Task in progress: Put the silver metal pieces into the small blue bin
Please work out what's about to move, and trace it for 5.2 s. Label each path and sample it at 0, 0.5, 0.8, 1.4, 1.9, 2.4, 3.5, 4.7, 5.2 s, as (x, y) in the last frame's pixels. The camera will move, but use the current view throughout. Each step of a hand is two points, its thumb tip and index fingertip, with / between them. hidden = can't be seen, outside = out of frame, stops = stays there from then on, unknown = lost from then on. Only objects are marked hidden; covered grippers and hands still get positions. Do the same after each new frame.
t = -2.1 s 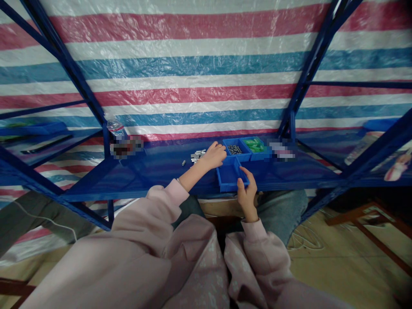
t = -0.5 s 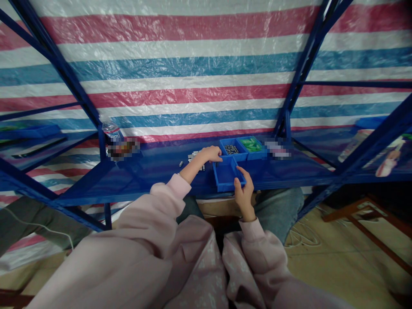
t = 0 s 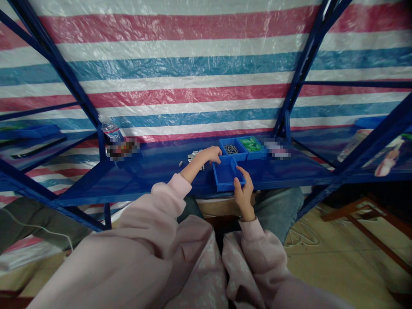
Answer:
silver metal cylinder: (181, 163) (181, 163) (181, 163) (181, 163) (181, 163) (181, 163) (180, 163) (223, 160) (219, 162)
left hand: (218, 163)/(220, 161) (217, 166)/(221, 160) (216, 166)/(221, 160) (217, 166)/(221, 159) (220, 164)/(221, 161) (225, 157)/(219, 157) (182, 164)/(181, 161) (225, 167)/(215, 154) (221, 170)/(214, 156)
right hand: (236, 178)/(237, 167) (236, 178)/(237, 168) (236, 178)/(237, 168) (236, 178)/(237, 167) (236, 177)/(237, 167) (236, 178)/(237, 167) (234, 177)/(235, 168) (225, 161)/(223, 160) (220, 164)/(220, 163)

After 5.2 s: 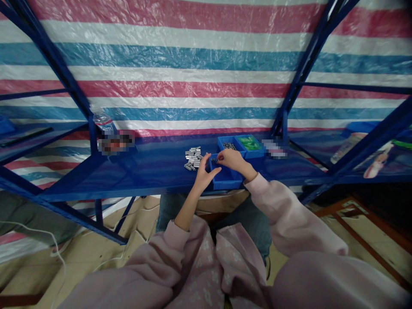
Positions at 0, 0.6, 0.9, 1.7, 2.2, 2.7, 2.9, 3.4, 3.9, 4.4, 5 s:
silver metal cylinder: hidden hidden hidden hidden hidden (189, 168) (190, 167) (192, 169) (208, 157) (219, 163) (224, 159)
left hand: (220, 168)/(212, 154) (219, 169)/(214, 156) (219, 169)/(215, 156) (218, 169)/(215, 157) (214, 165)/(211, 155) (195, 169)/(191, 165) (195, 169)/(193, 166) (196, 171)/(198, 168) (212, 160)/(204, 152) (226, 166)/(218, 155) (228, 172)/(221, 160)
right hand: (219, 161)/(218, 160) (221, 160)/(222, 160) (221, 160)/(221, 160) (220, 160)/(219, 160) (219, 162)/(220, 161) (239, 161)/(238, 164) (238, 161)/(237, 164) (236, 163)/(235, 166) (231, 166)/(231, 157) (224, 168)/(220, 164) (226, 160)/(224, 160)

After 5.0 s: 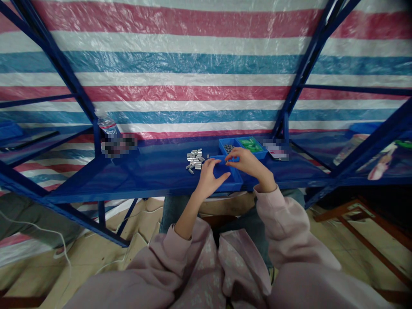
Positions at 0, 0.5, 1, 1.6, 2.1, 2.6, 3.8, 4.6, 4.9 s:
silver metal cylinder: (191, 172) (191, 172) (191, 172) (191, 172) (191, 172) hidden (189, 170) (209, 171) (212, 174)
left hand: (229, 174)/(222, 162) (231, 179)/(222, 164) (230, 179)/(223, 165) (230, 179)/(224, 173) (231, 180)/(224, 174) (195, 167)/(191, 164) (191, 171)/(189, 166) (213, 170)/(210, 164) (217, 173)/(213, 164)

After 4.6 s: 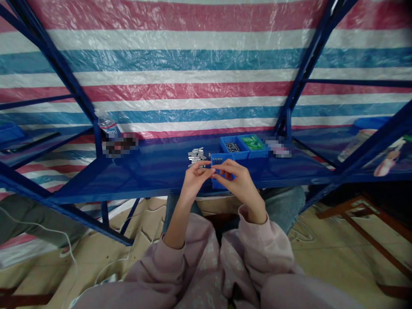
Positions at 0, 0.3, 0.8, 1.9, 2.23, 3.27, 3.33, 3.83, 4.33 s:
silver metal cylinder: (212, 170) (214, 173) (226, 157) (226, 159) stops
left hand: (215, 169)/(212, 163) (220, 172)/(215, 163) (228, 182)/(223, 172) (209, 168)/(207, 163) (197, 170)/(193, 163) (196, 171)/(194, 163) (196, 170)/(194, 163) (192, 169)/(191, 164) (193, 168)/(195, 164)
right hand: (214, 174)/(210, 169) (216, 175)/(214, 175) (228, 160)/(225, 158) (227, 160)/(227, 158) (226, 160)/(226, 159) (228, 158)/(227, 158) (227, 159)/(227, 158) (225, 160)/(229, 159) (234, 161)/(237, 161)

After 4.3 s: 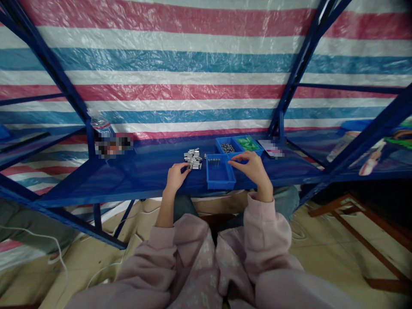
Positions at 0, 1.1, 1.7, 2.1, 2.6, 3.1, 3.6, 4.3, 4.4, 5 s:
silver metal cylinder: (190, 167) (211, 164) (212, 165) (214, 164) (224, 159) stops
left hand: (189, 169)/(190, 164) (208, 166)/(202, 158) (210, 167)/(205, 159) (213, 168)/(208, 159) (221, 180)/(215, 170) stops
right hand: (229, 162)/(231, 162) (214, 162)/(213, 158) (215, 164)/(214, 162) (217, 164)/(217, 163) (224, 159)/(224, 157) (221, 158)/(220, 157) (222, 160)/(223, 159) (223, 160)/(224, 159) stops

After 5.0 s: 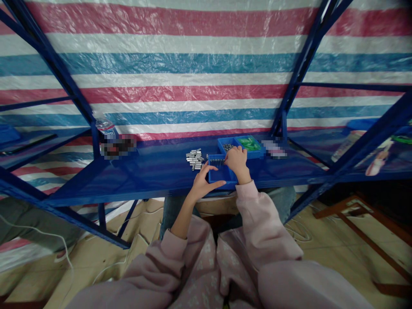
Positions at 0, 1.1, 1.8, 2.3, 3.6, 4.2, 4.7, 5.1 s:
silver metal cylinder: hidden hidden hidden (193, 161) (211, 161) (213, 164) (226, 157) (228, 157)
left hand: (224, 182)/(218, 171) (223, 182)/(218, 171) (223, 182)/(217, 170) (196, 164)/(196, 161) (207, 163)/(207, 161) (205, 162)/(207, 159) (220, 175)/(214, 163) (223, 177)/(214, 162)
right hand: (227, 159)/(227, 157) (226, 158)/(225, 158) (224, 159)/(224, 159) (225, 160)/(226, 158) (217, 164)/(214, 160) (216, 164)/(215, 164) (227, 156)/(227, 156) (229, 156)/(229, 155)

